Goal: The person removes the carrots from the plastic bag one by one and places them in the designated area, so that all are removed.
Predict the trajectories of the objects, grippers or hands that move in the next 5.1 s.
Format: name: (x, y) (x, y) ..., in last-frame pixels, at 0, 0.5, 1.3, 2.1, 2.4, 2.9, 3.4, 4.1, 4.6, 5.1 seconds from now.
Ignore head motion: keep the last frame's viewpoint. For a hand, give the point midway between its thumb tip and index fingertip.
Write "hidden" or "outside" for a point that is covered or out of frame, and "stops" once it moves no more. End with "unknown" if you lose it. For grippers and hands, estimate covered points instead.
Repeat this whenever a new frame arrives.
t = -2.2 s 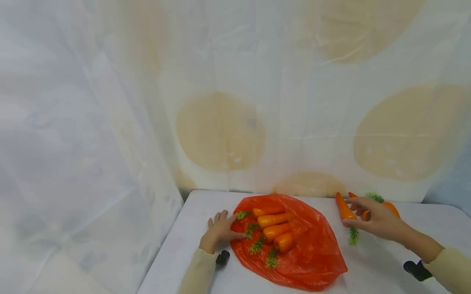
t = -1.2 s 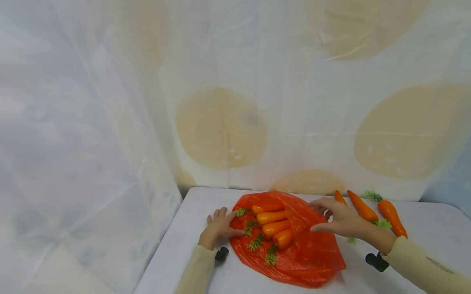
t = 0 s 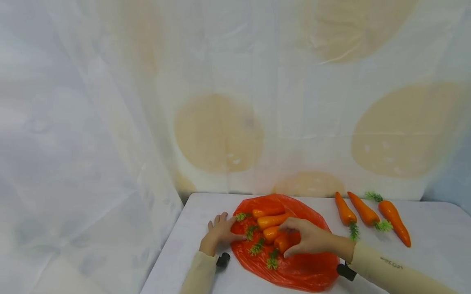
orange carrot with green top: (283, 242) (285, 242) (288, 244) (281, 242) (278, 230) (286, 221) (287, 219) (294, 213) (299, 213) (314, 207)
right hand: (282, 241) (287, 241) (294, 244) (286, 241) (286, 233) (294, 225) (295, 225) (299, 220) (304, 219) (318, 214)

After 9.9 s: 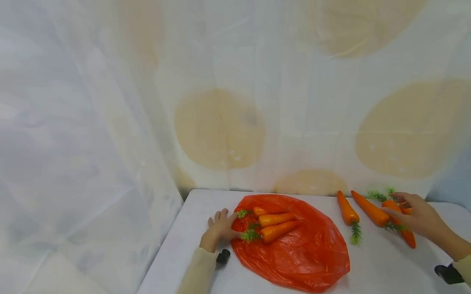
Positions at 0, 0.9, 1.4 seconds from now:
right hand: (387, 203) (350, 206) unknown

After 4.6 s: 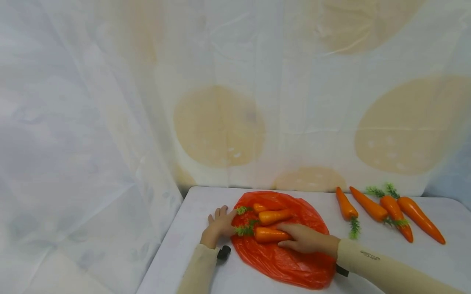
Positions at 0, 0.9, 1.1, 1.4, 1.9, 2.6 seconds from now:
orange carrot with green top: (273, 235) (277, 218) (278, 213) (290, 199) (307, 194) hidden
right hand: (275, 238) (279, 224) (282, 219) (292, 206) (309, 201) unknown

